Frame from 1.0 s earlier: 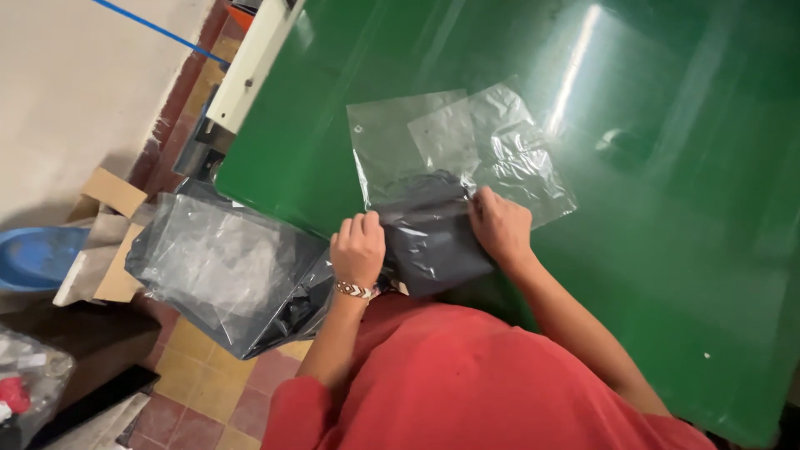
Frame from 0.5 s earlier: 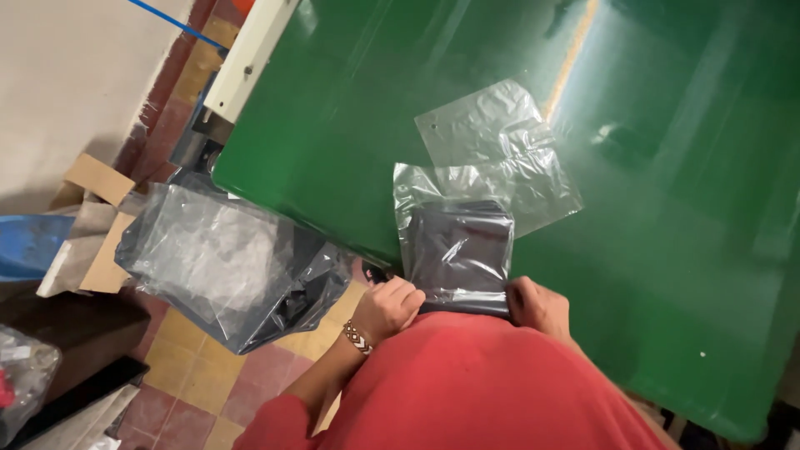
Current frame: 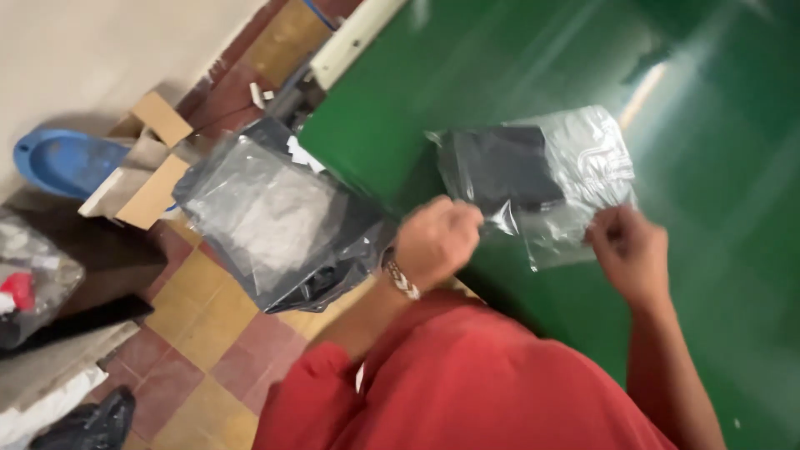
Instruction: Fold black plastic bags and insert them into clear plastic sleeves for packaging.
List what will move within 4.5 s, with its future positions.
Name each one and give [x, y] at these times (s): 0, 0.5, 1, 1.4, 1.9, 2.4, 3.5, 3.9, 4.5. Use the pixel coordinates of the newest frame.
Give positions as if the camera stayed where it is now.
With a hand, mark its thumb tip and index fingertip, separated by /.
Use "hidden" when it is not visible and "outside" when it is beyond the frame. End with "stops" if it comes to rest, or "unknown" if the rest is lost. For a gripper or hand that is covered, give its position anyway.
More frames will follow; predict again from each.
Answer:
folded black bags in clear sleeve: [502, 175] [476, 192] [476, 192] [481, 193] [499, 197] [490, 192] [553, 238] [580, 257] [601, 229]
empty clear plastic sleeve: [582, 181] [582, 185] [361, 236] [229, 209] [245, 212] [243, 197] [243, 197] hidden hidden
small white paper label: hidden hidden hidden hidden hidden hidden [266, 145] [221, 156] [409, 154]
left hand: [465, 223]/[472, 228] [426, 262]/[431, 258] [305, 230]/[303, 238] [223, 207]/[224, 207] [235, 187]/[234, 180] [313, 152]/[286, 145] [272, 156]/[265, 149] [227, 161]/[227, 162] [422, 160]/[416, 155]
right hand: [591, 230]/[595, 235] [621, 215]/[632, 223] [365, 259]/[361, 240] [482, 208]/[537, 195] [505, 220]/[525, 228] [483, 219]/[497, 229] unknown

